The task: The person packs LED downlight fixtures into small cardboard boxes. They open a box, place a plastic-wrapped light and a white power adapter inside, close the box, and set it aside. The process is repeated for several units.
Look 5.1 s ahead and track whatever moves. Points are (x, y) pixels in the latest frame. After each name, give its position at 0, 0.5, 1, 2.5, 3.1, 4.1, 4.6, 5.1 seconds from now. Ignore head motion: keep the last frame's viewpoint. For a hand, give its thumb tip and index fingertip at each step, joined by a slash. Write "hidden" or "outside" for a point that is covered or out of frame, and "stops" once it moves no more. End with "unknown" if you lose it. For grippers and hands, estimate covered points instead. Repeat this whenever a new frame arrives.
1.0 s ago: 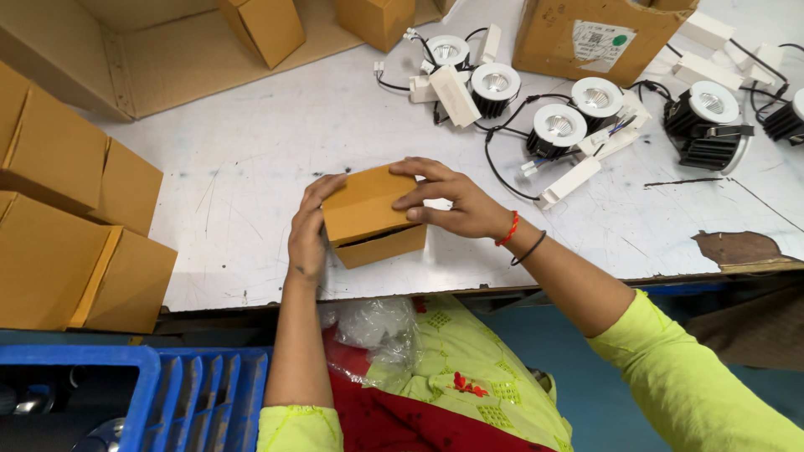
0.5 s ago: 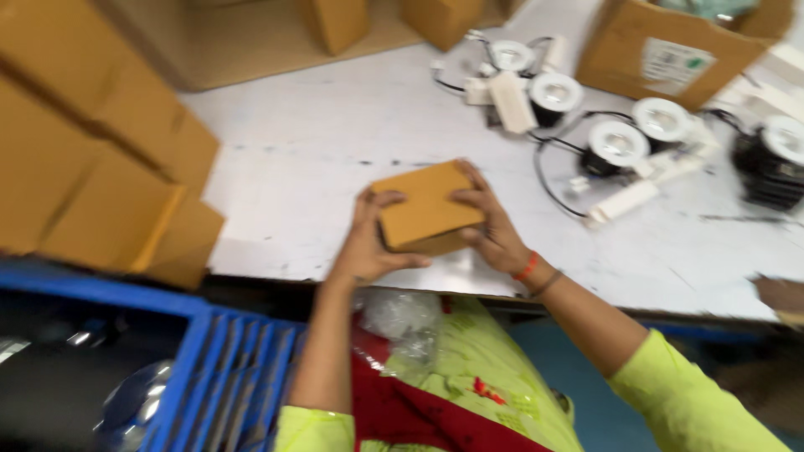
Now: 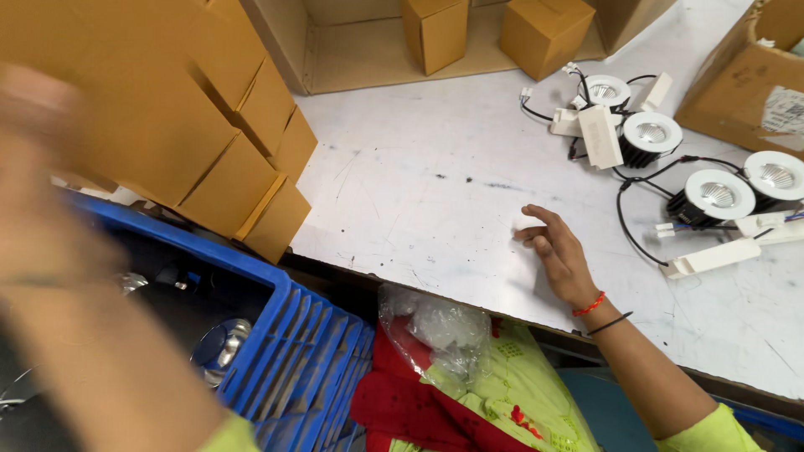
small brown cardboard box: (88, 88) (73, 55) (81, 44) (73, 56) stops
stack of small brown cardboard boxes: (251, 82) (251, 82) (251, 82) (251, 82) outside outside outside outside
left hand: (177, 159)/(72, 119) (45, 62)/(43, 38) (60, 54)/(43, 63) (262, 236)/(250, 238) (254, 230)/(239, 229) (182, 202)/(159, 190) (179, 197)/(149, 188) (175, 192)/(138, 181)
right hand: (536, 237)/(527, 208) (529, 236)/(524, 213) (526, 239)/(521, 215) (300, 181)/(326, 127) (288, 170)/(308, 103) (265, 156)/(276, 97) (238, 147)/(237, 105) (240, 159)/(238, 154)

